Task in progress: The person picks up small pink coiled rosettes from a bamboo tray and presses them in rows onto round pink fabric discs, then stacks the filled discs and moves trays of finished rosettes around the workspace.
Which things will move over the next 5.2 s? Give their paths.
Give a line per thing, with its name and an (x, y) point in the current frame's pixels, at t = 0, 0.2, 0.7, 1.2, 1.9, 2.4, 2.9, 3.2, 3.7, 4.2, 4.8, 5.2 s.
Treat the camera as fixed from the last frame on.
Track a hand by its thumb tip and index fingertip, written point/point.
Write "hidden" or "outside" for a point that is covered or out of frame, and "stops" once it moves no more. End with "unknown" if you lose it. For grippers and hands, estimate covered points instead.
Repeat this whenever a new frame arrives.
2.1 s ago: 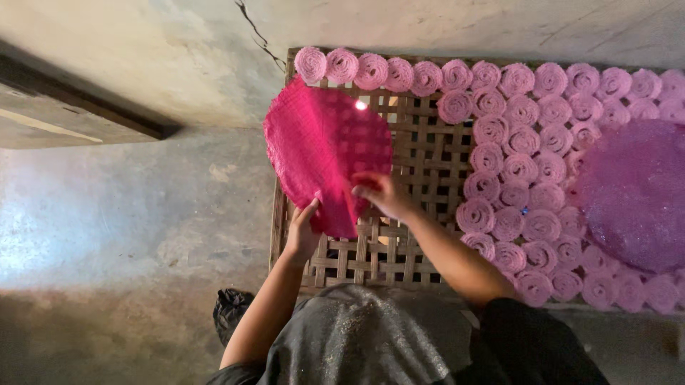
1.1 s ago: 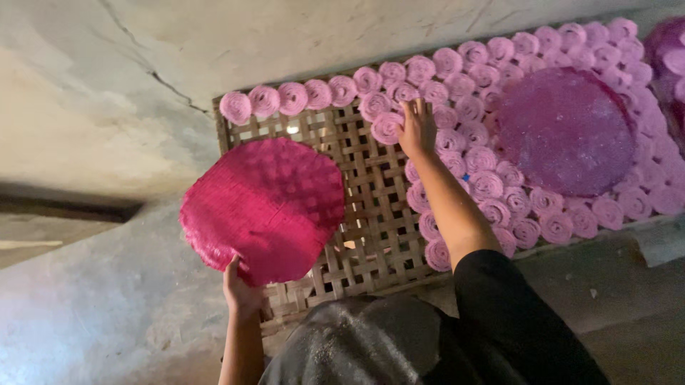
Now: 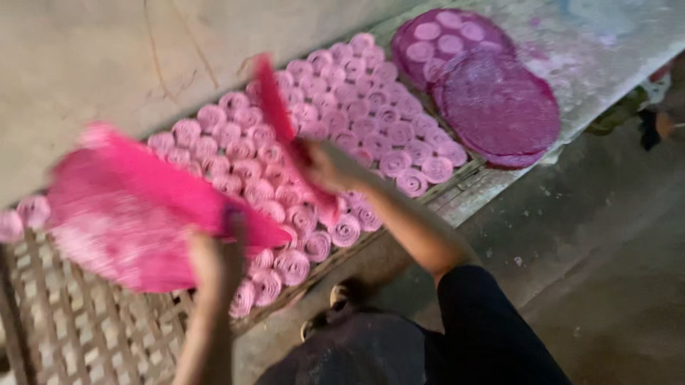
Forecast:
bright pink fabric disc: (150, 219) (251, 201) (463, 96) (462, 126) (608, 1) (601, 19) (479, 119) (469, 130) (581, 10) (566, 48) stops
purple-pink fabric disc: (289, 134) (278, 145) hidden hidden hidden hidden hidden hidden hidden hidden hidden hidden
magenta fabric disc: (449, 43) (449, 43) (449, 43) (449, 43) (449, 43) (449, 43) (449, 43) (449, 43) (449, 43) (449, 43) (444, 56) (459, 27)
pink coiled rosette: hidden hidden hidden (463, 35) (463, 35) (463, 35) (463, 35) (463, 35) (463, 35) (463, 35) (463, 35) (469, 4)
pink coiled rosette: hidden hidden hidden (441, 24) (441, 24) (441, 24) (441, 24) (441, 24) (441, 24) (441, 24) (441, 24) (444, 6)
pink coiled rosette: hidden hidden hidden (422, 33) (422, 33) (422, 33) (422, 33) (422, 33) (422, 33) (422, 33) (422, 33) (426, 8)
pink coiled rosette: hidden hidden hidden (444, 47) (444, 47) (444, 47) (444, 47) (444, 47) (444, 47) (444, 47) (444, 47) (449, 22)
pink coiled rosette: hidden hidden hidden hidden (479, 55) (479, 55) (479, 55) (479, 55) (479, 55) (479, 55) (479, 55) (486, 10)
pink coiled rosette: hidden hidden hidden hidden (469, 58) (469, 58) (469, 58) (469, 58) (469, 58) (469, 58) (469, 58) (474, 27)
pink coiled rosette: hidden hidden hidden (414, 54) (414, 54) (414, 54) (414, 54) (414, 54) (414, 54) (414, 54) (414, 54) (419, 12)
pink coiled rosette: hidden hidden hidden (431, 71) (431, 71) (431, 71) (431, 71) (431, 71) (431, 71) (431, 71) (431, 71) (437, 29)
pink coiled rosette: hidden hidden hidden hidden hidden hidden hidden hidden (451, 88) (451, 88) (451, 88) (459, 50)
left hand: (233, 223)/(227, 232) (345, 230)/(326, 197) (334, 241)/(316, 227) (375, 213)/(360, 201) (383, 193)/(371, 177) (391, 172)/(382, 157) (389, 191)/(381, 177) (396, 186)/(388, 170) (393, 172)/(386, 158) (405, 127)/(402, 114) (395, 70)/(386, 76) (398, 11)/(389, 8)
right hand: (300, 162)/(299, 152) (300, 207)/(294, 157) (523, 65)/(523, 59) (502, 122)/(520, 118) (644, 2)/outside (616, 7)/(616, 4) (528, 120)/(528, 120) (515, 131)/(542, 123) outside (543, 52)/(583, 52) (472, 45)/(478, 43) outside

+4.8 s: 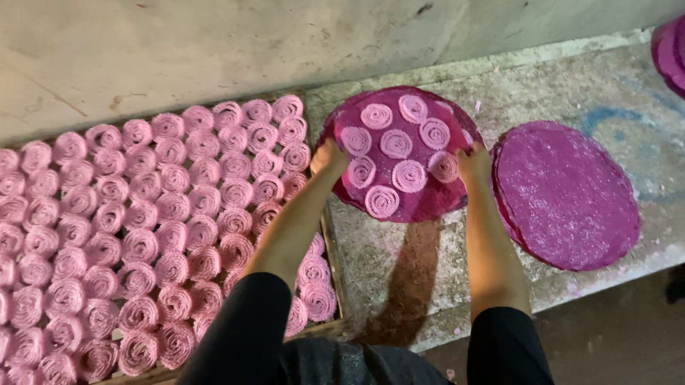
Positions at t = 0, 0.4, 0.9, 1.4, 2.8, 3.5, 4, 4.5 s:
magenta fabric disc: (399, 153) (417, 131) (413, 147) (419, 148) (405, 145) stops
pink coiled rosette: (433, 133) (448, 101) (450, 131) (450, 130) (441, 129) (443, 127) (439, 123) (438, 122)
pink coiled rosette: (412, 108) (421, 92) (430, 106) (430, 106) (422, 106) (424, 103) stops
pink coiled rosette: (376, 115) (387, 92) (394, 110) (397, 109) (385, 108) stops
pink coiled rosette: (396, 143) (404, 122) (412, 139) (412, 138) (401, 134) stops
pink coiled rosette: (443, 166) (458, 121) (458, 165) (459, 164) (449, 159) (449, 159) (446, 155) (445, 152)
pink coiled rosette: (409, 175) (416, 148) (423, 170) (425, 170) (411, 166) stops
pink coiled rosette: (355, 140) (366, 98) (372, 132) (374, 111) (364, 125) stops
pink coiled rosette: (361, 171) (367, 134) (376, 163) (380, 163) (368, 154) stops
pink coiled rosette: (381, 201) (383, 173) (395, 193) (397, 193) (382, 187) stops
left hand: (346, 144)/(337, 145) (354, 83)/(347, 74) (361, 134)/(353, 127) (383, 138)/(375, 126) (354, 123)/(345, 118) (363, 133)/(350, 132) (362, 125)/(351, 118) (369, 122)/(358, 101)
right hand: (454, 142)/(465, 141) (480, 91)/(489, 87) (467, 154)/(481, 154) (472, 147)/(484, 154) (470, 139)/(472, 138) (470, 134)/(479, 136) (468, 124)/(479, 127) (468, 123)/(478, 124)

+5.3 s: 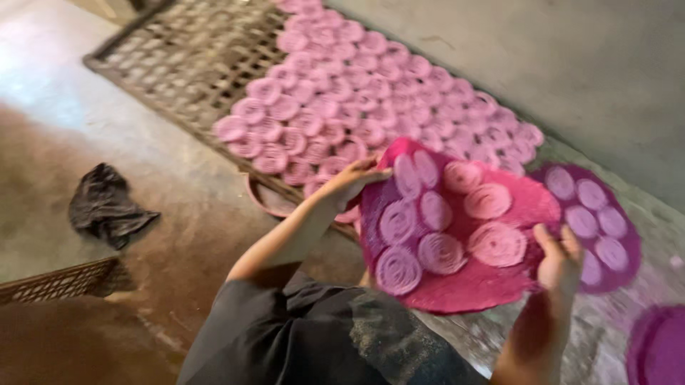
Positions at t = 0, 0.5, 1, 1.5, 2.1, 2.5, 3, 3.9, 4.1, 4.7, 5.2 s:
magenta fabric disc: (455, 227) (222, 149) (191, 71) (189, 71) (190, 65) stops
pink coiled rosette: (488, 200) (251, 110) (231, 63) (231, 81) (235, 77) (292, 99) (308, 92) (302, 84) stops
pink coiled rosette: (462, 176) (225, 97) (217, 37) (229, 52) (236, 53) (236, 55) (239, 60) (295, 112) (288, 101) stops
pink coiled rosette: (425, 168) (189, 111) (181, 36) (195, 42) (196, 35) (196, 35) (196, 35) (196, 35) (201, 35) (271, 119) (253, 94)
pink coiled rosette: (435, 210) (197, 135) (175, 56) (177, 52) (174, 43) (171, 36) (171, 36) (171, 36) (171, 36) (171, 36) (189, 62)
pink coiled rosette: (497, 243) (268, 141) (231, 95) (216, 112) stops
pink coiled rosette: (441, 252) (234, 171) (194, 100) (178, 100) (187, 105) stops
pink coiled rosette: (406, 175) (178, 132) (160, 56) (165, 51) (178, 59) stops
pink coiled rosette: (398, 221) (183, 168) (150, 84) (143, 67) (154, 72) stops
pink coiled rosette: (398, 269) (199, 203) (154, 111) (136, 93) (134, 84) stops
left hand: (389, 171)/(398, 164) (147, 134)/(157, 127) (136, 49)/(131, 46) (149, 45)/(146, 40) (212, 74)/(230, 58) (215, 71)/(233, 61) (240, 56)/(239, 49) (200, 59)/(198, 50) (208, 47)/(205, 40) (195, 74)/(205, 56) (204, 84)/(207, 81)
right hand: (543, 226)/(551, 224) (300, 115)/(297, 108) (259, 87)/(264, 85) (237, 109)/(250, 107) (228, 83)/(232, 81) (301, 90)/(303, 90) (313, 87)/(323, 84) (302, 114)/(310, 110) (295, 107)/(305, 96) (282, 130)/(290, 132) (227, 106)/(231, 109)

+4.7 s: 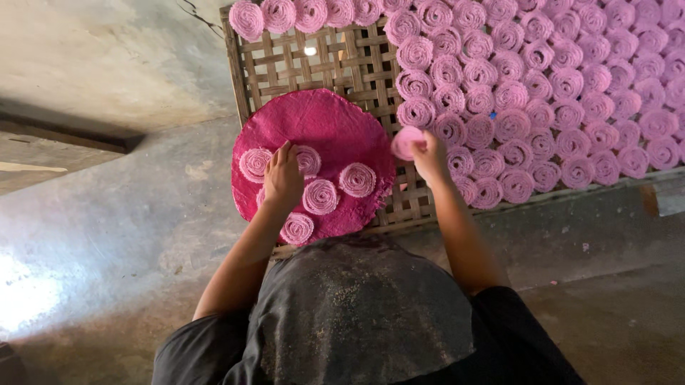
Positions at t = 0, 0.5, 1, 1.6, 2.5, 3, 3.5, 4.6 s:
pink coiled rosette: (306, 160) (329, 168) (424, 171) stops
pink coiled rosette: (358, 180) (358, 180) (363, 179) (411, 216) (425, 202) stops
pink coiled rosette: (320, 197) (320, 197) (320, 197) (320, 197) (371, 198) (369, 44) (368, 39) (368, 39)
pink coiled rosette: (256, 165) (256, 165) (256, 165) (256, 165) (256, 165) (260, 170) (290, 127) (334, 40)
pink coiled rosette: (272, 199) (272, 199) (272, 199) (272, 199) (272, 199) (272, 199) (272, 199) (303, 148)
left hand: (305, 166)/(297, 142) (337, 169)/(326, 162) (357, 181)/(356, 155) (370, 214)/(370, 198) (366, 201)/(363, 191) (257, 178)/(241, 173) (290, 126)/(272, 110) (304, 153)/(293, 145)
right hand: (409, 140)/(412, 134) (383, 170)/(374, 167) (430, 170)/(436, 158) (418, 212)/(409, 207) (387, 187)/(370, 189) (369, 38)/(369, 28) (319, 81)/(316, 93) (301, 129)/(298, 143)

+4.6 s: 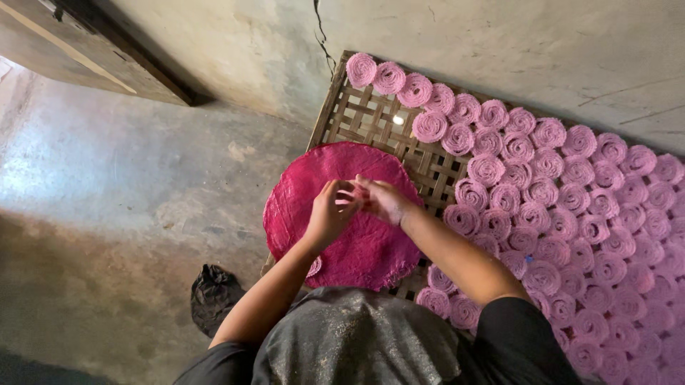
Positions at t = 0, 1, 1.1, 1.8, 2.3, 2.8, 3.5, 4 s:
magenta fabric disc: (345, 217) (345, 217) (345, 217) (349, 219) (350, 214) (564, 213) (555, 220) (555, 220)
pink coiled rosette: (353, 196) (407, 116) stops
pink coiled rosette: (312, 265) (318, 257) (315, 233) (376, 100) (382, 100) stops
pink coiled rosette: hidden hidden hidden hidden hidden (382, 179) (403, 135) (350, 95)
left hand: (352, 201)/(346, 189) (321, 243)/(314, 238) (326, 231)/(320, 226) (275, 233)/(262, 218) (284, 221)/(272, 209) (297, 220)/(291, 200) (279, 232)/(272, 215) (264, 230)/(257, 216)
right hand: (360, 178)/(350, 186) (360, 167)/(361, 171) (348, 198)/(346, 212) (381, 98)/(387, 82) (385, 171)/(394, 163) (600, 231)/(647, 226) (408, 120)/(404, 119) (354, 87)/(359, 76)

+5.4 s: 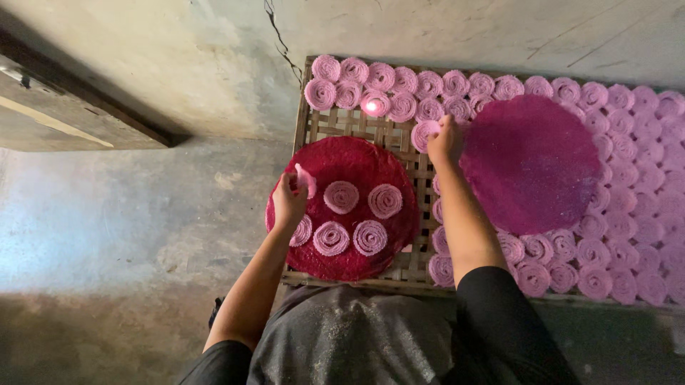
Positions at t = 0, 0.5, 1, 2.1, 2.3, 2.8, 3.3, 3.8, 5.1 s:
pink coiled rosette: (304, 182) (402, 167) (425, 164) (433, 167) stops
pink coiled rosette: (341, 197) (341, 197) (348, 200) (431, 194) stops
pink coiled rosette: (384, 200) (384, 200) (384, 200) (386, 198) (405, 199) (432, 221) stops
pink coiled rosette: (369, 237) (369, 237) (369, 237) (369, 237) (369, 237) (369, 237) (380, 226) (429, 249) (428, 252)
pink coiled rosette: (331, 238) (331, 238) (331, 238) (331, 238) (331, 238) (331, 238) (331, 238) (331, 238) (427, 280)
left hand: (305, 182)/(298, 176) (358, 197)/(350, 177) (346, 198)/(338, 190) (279, 191)/(280, 191) (276, 181)/(278, 180) (277, 201)/(274, 195) (276, 206)/(275, 200) (278, 203)/(279, 199) (270, 208)/(276, 205)
right hand: (432, 128)/(442, 114) (403, 163)/(401, 159) (411, 181)/(418, 171) (382, 209)/(387, 208) (413, 202)/(409, 197) (429, 226)/(449, 212) (389, 230)/(390, 225) (433, 251)/(448, 242) (429, 279)/(445, 274)

